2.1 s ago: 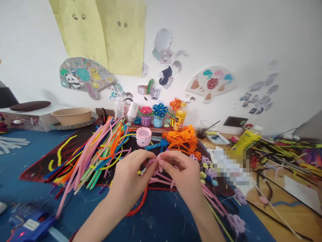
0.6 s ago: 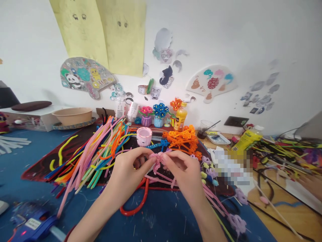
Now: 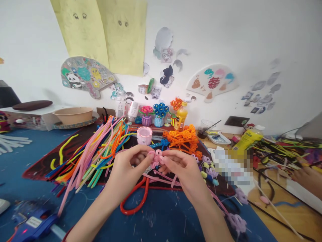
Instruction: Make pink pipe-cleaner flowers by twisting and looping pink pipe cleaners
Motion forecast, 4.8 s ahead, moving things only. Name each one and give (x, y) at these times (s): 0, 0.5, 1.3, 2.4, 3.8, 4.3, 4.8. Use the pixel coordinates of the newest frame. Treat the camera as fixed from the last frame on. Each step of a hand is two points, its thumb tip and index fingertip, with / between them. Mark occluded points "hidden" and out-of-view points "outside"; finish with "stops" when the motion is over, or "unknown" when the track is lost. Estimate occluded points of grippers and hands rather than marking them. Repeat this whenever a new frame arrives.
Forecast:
pink pipe-cleaner flower: (156, 159) (157, 159) (160, 163) (163, 165) (157, 166) (161, 169) (158, 177)
left hand: (155, 156)/(155, 156) (161, 158)/(160, 160) (160, 164)/(163, 164) (158, 167)/(167, 163) (160, 159)/(160, 154) (158, 170)/(165, 167) (158, 178)/(161, 179)
right hand: (162, 159)/(160, 156) (162, 158)/(162, 160) (161, 160)/(162, 170) (168, 161)/(167, 170) (156, 170)/(156, 172) (160, 174)/(162, 176) (161, 186)/(160, 185)

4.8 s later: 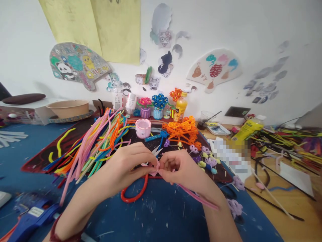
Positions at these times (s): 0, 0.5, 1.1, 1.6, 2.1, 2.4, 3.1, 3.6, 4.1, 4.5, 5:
pink pipe-cleaner flower: (156, 167) (156, 156) (161, 153) (162, 151) (157, 150) (155, 154) (161, 148) (161, 151) (165, 153) (156, 149) (157, 152)
left hand: (156, 168)/(159, 169) (153, 164)/(154, 146) (150, 153)/(158, 153) (149, 155)/(160, 157) (156, 153)/(158, 153) (154, 152)/(154, 153) (156, 155)/(154, 150) (157, 160)/(164, 160) (151, 158)/(155, 153) (151, 153)/(155, 155) (153, 151)/(153, 155)
right hand: (159, 176)/(159, 175) (157, 161)/(158, 162) (163, 156)/(155, 153) (160, 158)/(158, 157) (158, 151)/(156, 163) (157, 154)/(158, 167) (162, 150)/(158, 160) (161, 152)/(158, 162) (164, 154)/(159, 165) (158, 153)/(153, 163) (156, 155)/(153, 167)

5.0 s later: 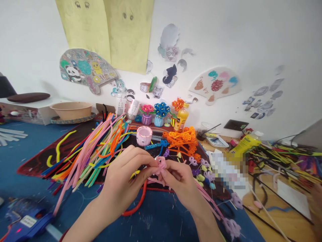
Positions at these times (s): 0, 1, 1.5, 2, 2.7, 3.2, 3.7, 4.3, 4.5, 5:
pink pipe-cleaner flower: (160, 165) (168, 169) (161, 170) (160, 173) (165, 160) (165, 161) (166, 163) (166, 166) (164, 164) (160, 164)
left hand: (157, 166)/(158, 170) (160, 172)/(163, 167) (159, 168)/(156, 172) (160, 170)/(156, 178) (158, 165)/(156, 152) (158, 166)/(161, 157) (162, 170)/(165, 156) (161, 170)/(166, 166) (162, 170)/(163, 165) (161, 170)/(159, 167)
right hand: (159, 169)/(155, 180) (168, 170)/(157, 167) (160, 173)/(161, 169) (162, 169)/(164, 171) (164, 166)/(164, 156) (164, 168)/(167, 158) (164, 176)/(169, 158) (164, 174)/(164, 164) (164, 172)/(162, 158) (163, 169)/(156, 156)

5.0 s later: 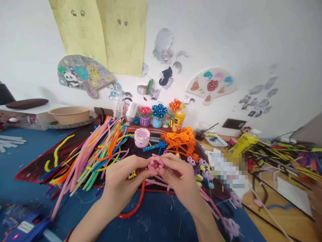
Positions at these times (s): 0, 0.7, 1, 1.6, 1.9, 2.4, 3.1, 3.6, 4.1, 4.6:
pink pipe-cleaner flower: (155, 165) (162, 167) (161, 172) (161, 171) (157, 174) (158, 173) (157, 168) (155, 169) (163, 168) (163, 173)
left hand: (156, 171)/(154, 168) (156, 168)/(156, 167) (157, 168)/(156, 172) (158, 174)/(160, 176) (156, 174)/(159, 180) (156, 176)/(159, 178) (157, 173)/(156, 173) (156, 172)/(155, 174) (156, 177)/(155, 164) (158, 176)/(158, 175)
right hand: (158, 170)/(152, 158) (163, 166)/(156, 171) (161, 168)/(154, 176) (160, 171)/(156, 181) (158, 172)/(157, 187) (153, 175)/(154, 185) (155, 176)/(158, 185) (155, 175)/(151, 181) (159, 170)/(155, 174) (158, 172)/(156, 180)

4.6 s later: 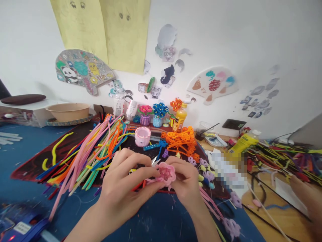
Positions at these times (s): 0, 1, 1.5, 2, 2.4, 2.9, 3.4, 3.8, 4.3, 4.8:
pink pipe-cleaner flower: (166, 173) (168, 177) (168, 177) (168, 175) (167, 168) (162, 172) (165, 170) (165, 169) (163, 163) (159, 163)
left hand: (161, 177)/(161, 176) (168, 188)/(169, 165) (167, 179)/(166, 177) (167, 179)/(167, 170) (161, 171)/(160, 165) (160, 171)/(154, 179) (160, 178)/(156, 177) (163, 177)/(156, 172) (154, 170)/(152, 166) (151, 170)/(155, 166)
right hand: (161, 172)/(158, 180) (160, 182)/(162, 185) (161, 175)/(162, 188) (162, 172)/(161, 185) (165, 167)/(160, 174) (162, 172)/(159, 181) (163, 174)/(161, 181) (161, 173)/(159, 181) (162, 168)/(157, 173) (157, 171)/(154, 179)

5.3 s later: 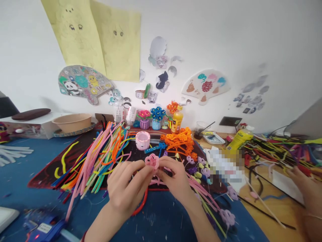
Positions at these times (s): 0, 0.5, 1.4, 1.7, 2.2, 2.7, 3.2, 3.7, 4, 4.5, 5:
pink pipe-cleaner flower: (152, 162) (159, 171) (159, 190) (171, 186) (201, 170) (220, 177) (203, 165) (211, 158) (194, 154) (169, 141) (162, 139)
blue lighter: (151, 149) (151, 149) (151, 149) (151, 149) (151, 149) (151, 149) (151, 149) (152, 143) (152, 138) (154, 164) (154, 159)
left hand: (151, 170)/(153, 169) (157, 177)/(157, 172) (161, 198)/(162, 198) (173, 193)/(172, 193) (145, 177)/(149, 172) (126, 187)/(127, 188) (148, 162)/(148, 159) (158, 146)/(157, 147) (153, 139)/(157, 140) (164, 152)/(163, 146) (161, 148)/(160, 146)
right hand: (153, 170)/(150, 171) (156, 181)/(150, 179) (163, 198)/(160, 189) (185, 190)/(167, 200) (202, 173)/(209, 175) (224, 178)/(227, 177) (219, 171)/(218, 170) (205, 156)/(215, 155) (187, 146)/(196, 147) (171, 140)/(177, 144) (167, 144)/(167, 143)

